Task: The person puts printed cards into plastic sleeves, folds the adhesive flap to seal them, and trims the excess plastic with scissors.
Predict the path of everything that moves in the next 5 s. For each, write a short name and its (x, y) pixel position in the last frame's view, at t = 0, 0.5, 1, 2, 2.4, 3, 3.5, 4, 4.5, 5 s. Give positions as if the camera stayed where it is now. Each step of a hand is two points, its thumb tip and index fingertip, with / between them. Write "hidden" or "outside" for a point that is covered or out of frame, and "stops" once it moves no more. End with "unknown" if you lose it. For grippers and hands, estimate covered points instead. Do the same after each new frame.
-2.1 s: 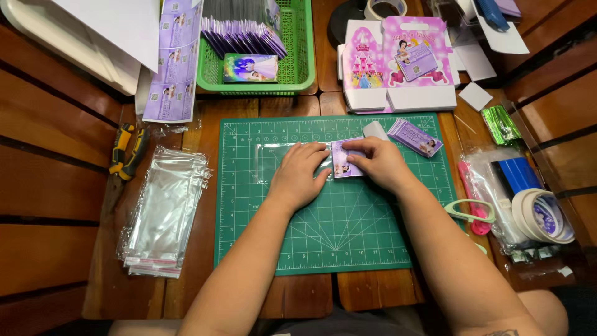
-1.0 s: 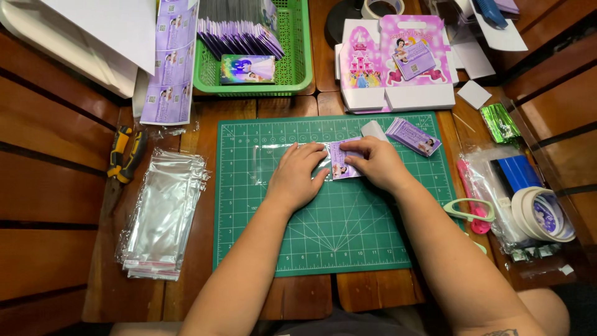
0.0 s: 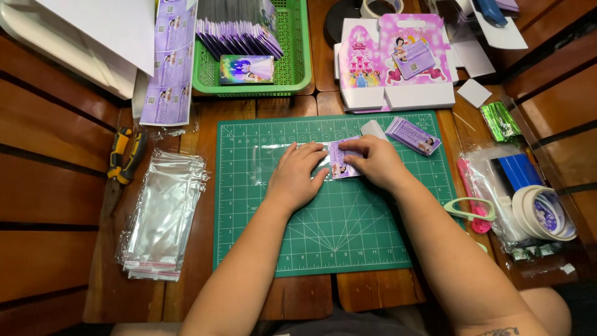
clear plastic sleeve: (290, 163) (290, 163) (292, 164) (301, 150) (288, 165) (267, 179) stops
purple printed sticker label: (347, 159) (347, 159) (347, 160) (338, 145) (324, 156) (319, 160) stops
stack of white backing papers: (372, 129) (372, 129) (372, 129) (372, 129) (372, 129) (372, 129) (372, 129) (372, 129) (382, 141) (367, 141)
left hand: (328, 171)/(327, 153) (327, 172)/(327, 154) (335, 176)/(330, 152) (290, 172)/(290, 170) (271, 177)/(270, 173) (316, 170)/(310, 153) (320, 174)/(312, 151) (319, 173)/(311, 150) (322, 167)/(312, 147) (327, 175)/(316, 148)
right hand: (343, 160)/(338, 146) (343, 161)/(338, 147) (343, 160)/(339, 147) (356, 151)/(354, 140) (337, 156)/(335, 145) (329, 161)/(331, 148) (337, 158)/(337, 157) (383, 142)/(384, 137) (371, 151)/(390, 141) (353, 150)/(364, 141)

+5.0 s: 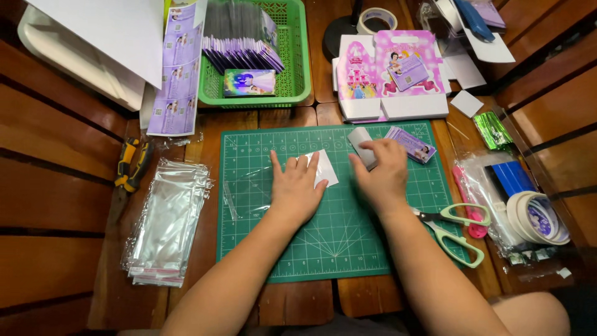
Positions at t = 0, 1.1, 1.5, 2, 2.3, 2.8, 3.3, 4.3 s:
clear plastic sleeve: (268, 187) (275, 172) stops
left hand: (326, 182)/(315, 156) (322, 180)/(325, 169) (324, 184)/(326, 164) (325, 173)/(326, 152) (314, 171)/(315, 146) (308, 172)/(307, 167) (307, 172)/(307, 167) (315, 177)/(315, 160)
right hand: (351, 157)/(361, 149) (340, 167)/(341, 154) (345, 156)/(340, 142) (332, 166)/(331, 154) (324, 168)/(321, 159) (320, 170)/(318, 160) stops

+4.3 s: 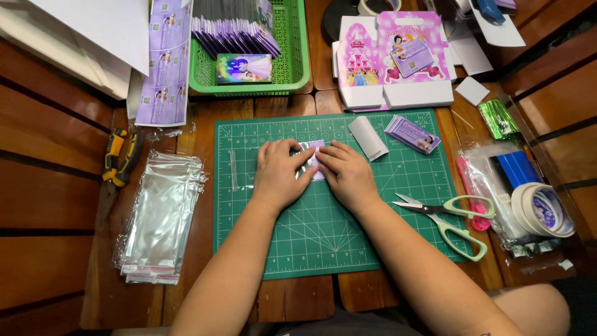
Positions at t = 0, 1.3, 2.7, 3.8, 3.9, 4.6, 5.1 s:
left hand: (314, 169)/(314, 151) (316, 174)/(312, 147) (327, 143)/(306, 133) (326, 170)/(305, 134) (327, 162)/(306, 133) (324, 135)/(312, 127) unknown
right hand: (318, 164)/(316, 155) (329, 182)/(339, 163) (312, 157)/(335, 151) (321, 178)/(338, 160) (321, 178)/(338, 161) (312, 168)/(326, 137) (310, 169)/(320, 138)

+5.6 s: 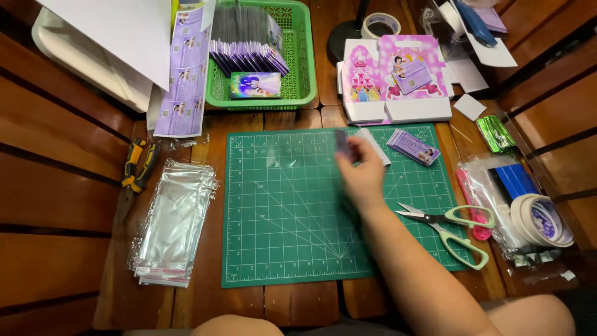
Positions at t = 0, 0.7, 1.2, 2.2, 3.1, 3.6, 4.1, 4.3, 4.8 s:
clear plastic sleeve: (303, 149) (301, 187) (311, 192) (309, 196) (309, 190) stops
purple printed sticker label: (342, 144) (310, 224) (318, 221) (310, 231) (308, 226) stops
holographic princess card with black back: (256, 85) (256, 85) (256, 85) (254, 79) (356, 111) (325, 124) (322, 124) (321, 130) (320, 129)
right hand: (338, 156)/(344, 142) (316, 222)/(303, 219) (308, 109)/(309, 102) (268, 68)/(270, 77) (379, 113)/(386, 95) (353, 122)/(354, 106) (350, 122)/(350, 105) (347, 123)/(347, 106) (345, 123)/(344, 104)

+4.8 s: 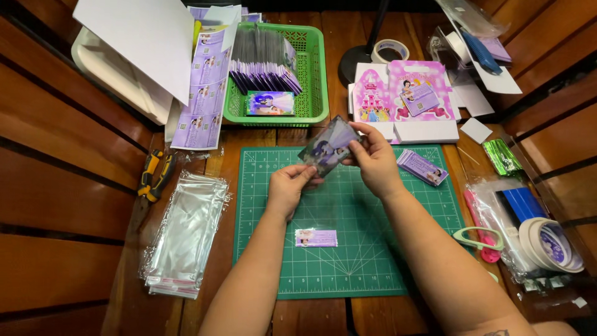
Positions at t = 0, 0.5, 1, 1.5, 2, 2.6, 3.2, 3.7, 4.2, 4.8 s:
clear plastic sleeve: (317, 201) (317, 201) (315, 199) (322, 185) stops
purple printed sticker label: (316, 238) (315, 240) (313, 237) (319, 224) stops
holographic princess card with black back: (329, 146) (325, 163) (318, 188) (324, 177) (321, 179) (324, 184) stops
left hand: (316, 167)/(316, 168) (321, 170)/(318, 168) (319, 169)/(317, 163) (327, 175)/(318, 178) (325, 173)/(318, 175) (323, 172)/(325, 171) (322, 172)/(324, 171) stops
right hand: (354, 141)/(354, 123) (340, 146)/(330, 132) (323, 179)/(318, 157) (330, 158)/(327, 147) (330, 157)/(330, 149) (327, 162)/(325, 153) (327, 161)/(324, 156) (321, 161)/(320, 155) (325, 160)/(329, 156) (324, 165)/(324, 157)

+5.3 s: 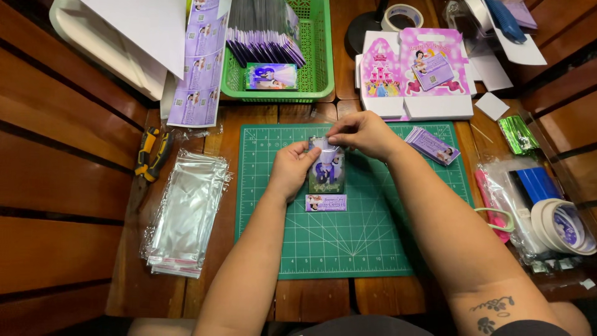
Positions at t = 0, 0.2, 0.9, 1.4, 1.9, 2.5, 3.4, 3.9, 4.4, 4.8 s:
clear plastic sleeve: (326, 164) (325, 165) (325, 165) (326, 164) (321, 156) (323, 159) (336, 201) (331, 179) (320, 156) (318, 157)
purple printed sticker label: (326, 203) (325, 202) (326, 202) (327, 202) (328, 197) (328, 201) (325, 245) (330, 221) (328, 196) (324, 199)
holographic princess card with black back: (326, 166) (326, 166) (326, 166) (327, 167) (322, 161) (324, 164) (335, 206) (331, 184) (321, 159) (320, 160)
left hand: (325, 144)/(325, 147) (323, 144)/(324, 146) (322, 146)/(323, 145) (324, 147)/(325, 146) (314, 144)/(315, 142) (310, 134)/(315, 134) (347, 167)/(359, 169) (322, 147)/(322, 134) (319, 142)/(320, 146) (314, 143)/(317, 147)
right hand: (328, 143)/(328, 135) (329, 143)/(330, 135) (330, 142)/(332, 135) (329, 142)/(329, 135) (334, 158)/(338, 122) (325, 192)/(329, 153) (351, 178)/(351, 161) (341, 162)/(341, 136) (336, 172)/(338, 158) (324, 194)/(328, 191)

